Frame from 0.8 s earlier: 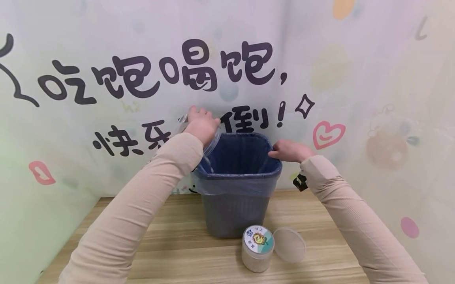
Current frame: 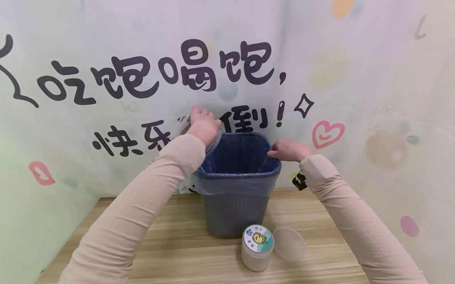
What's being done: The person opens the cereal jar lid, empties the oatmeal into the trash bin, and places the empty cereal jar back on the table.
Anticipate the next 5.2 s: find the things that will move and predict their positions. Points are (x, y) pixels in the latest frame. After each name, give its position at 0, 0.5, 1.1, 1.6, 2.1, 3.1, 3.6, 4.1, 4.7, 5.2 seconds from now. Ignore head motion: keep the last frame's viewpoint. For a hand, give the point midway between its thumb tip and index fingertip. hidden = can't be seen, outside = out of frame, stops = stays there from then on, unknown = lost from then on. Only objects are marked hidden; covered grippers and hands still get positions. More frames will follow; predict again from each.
clear plastic jar: (200, 132) (200, 129) (201, 136) (202, 134) (201, 129) (210, 132) (208, 131) (204, 132) (200, 135) (190, 133)
left hand: (215, 127) (217, 129) (205, 134) (214, 129) (219, 134) (217, 128) (221, 126) unknown

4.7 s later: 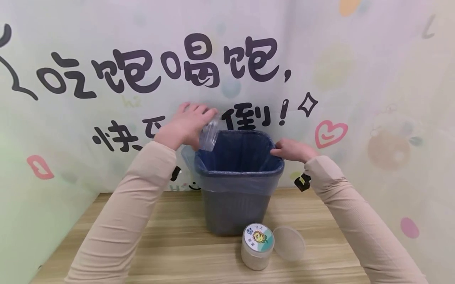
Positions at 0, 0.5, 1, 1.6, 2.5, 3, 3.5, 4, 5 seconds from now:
clear plastic jar: (203, 132) (193, 129) (172, 141) (171, 182) (185, 206) stops
left hand: (206, 130) (192, 129) (173, 140) (170, 178) (183, 201) (182, 202) (176, 199) (180, 201) (191, 227)

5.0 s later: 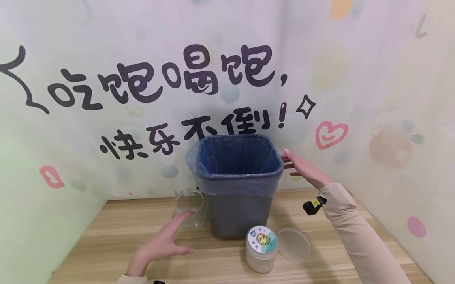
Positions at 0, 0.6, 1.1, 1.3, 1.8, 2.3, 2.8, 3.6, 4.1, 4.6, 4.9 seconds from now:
clear plastic jar: (261, 257) (261, 257) (261, 257) (261, 257) (262, 257) (263, 257) (250, 248) (237, 240) (234, 241) (227, 251) (222, 251)
jar lid with cartoon label: (262, 240) (262, 240) (262, 240) (262, 240) (263, 240) (265, 241) (257, 238) (252, 236) (249, 239) (240, 246) (235, 246)
left hand: (194, 230) (214, 243) (233, 252) (240, 251) (258, 248) (262, 248) (253, 244) (245, 239) (244, 241) (237, 249) (229, 251)
right hand: (280, 155) (286, 192) (281, 209) (280, 214) (282, 218) (279, 222) (271, 226) (245, 233) (239, 238) (236, 248) (233, 243)

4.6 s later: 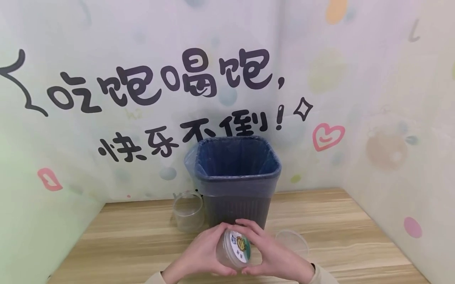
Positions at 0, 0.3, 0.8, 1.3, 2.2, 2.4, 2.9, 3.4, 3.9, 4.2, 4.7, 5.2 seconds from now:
clear plastic jar: (225, 252) (220, 252) (217, 260) (220, 259) (223, 257) (223, 260) (210, 254) (207, 260) (206, 266) (206, 265) (201, 261) (190, 252)
jar lid with cartoon label: (238, 247) (234, 247) (231, 258) (234, 254) (237, 252) (237, 258) (254, 245) (266, 259) (273, 249) (274, 245) stops
left hand: (235, 250) (227, 252) (227, 259) (229, 257) (233, 256) (231, 258) (215, 253) (211, 260) (210, 265) (209, 264) (204, 260) (194, 248)
right hand: (234, 249) (231, 244) (228, 258) (228, 250) (230, 259) (231, 264) (248, 252) (258, 262) (263, 253) (264, 247) (268, 235) (275, 213)

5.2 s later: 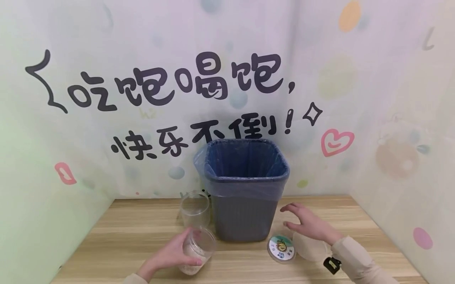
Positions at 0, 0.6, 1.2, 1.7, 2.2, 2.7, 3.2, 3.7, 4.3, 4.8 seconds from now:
clear plastic jar: (197, 251) (196, 253) (199, 251) (196, 251) (190, 238) (191, 221) (183, 200) (183, 179) (189, 158) (200, 145)
left hand: (200, 247) (201, 250) (202, 249) (200, 248) (194, 236) (194, 220) (188, 198) (186, 176) (193, 155) (202, 145)
right hand: (282, 216) (289, 169) (279, 154) (278, 157) (278, 156) (278, 157) (278, 158) stops

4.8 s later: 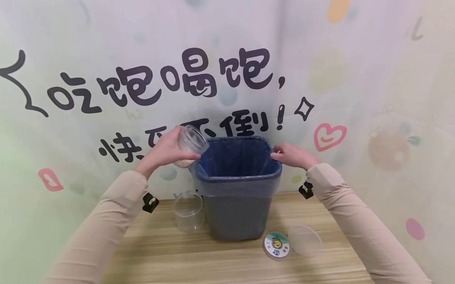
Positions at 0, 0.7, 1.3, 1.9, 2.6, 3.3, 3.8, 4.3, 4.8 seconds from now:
clear plastic jar: (190, 145) (193, 144) (196, 143) (199, 144) (201, 145) (203, 146) stops
left hand: (192, 145) (196, 143) (200, 143) (204, 144) (206, 145) stops

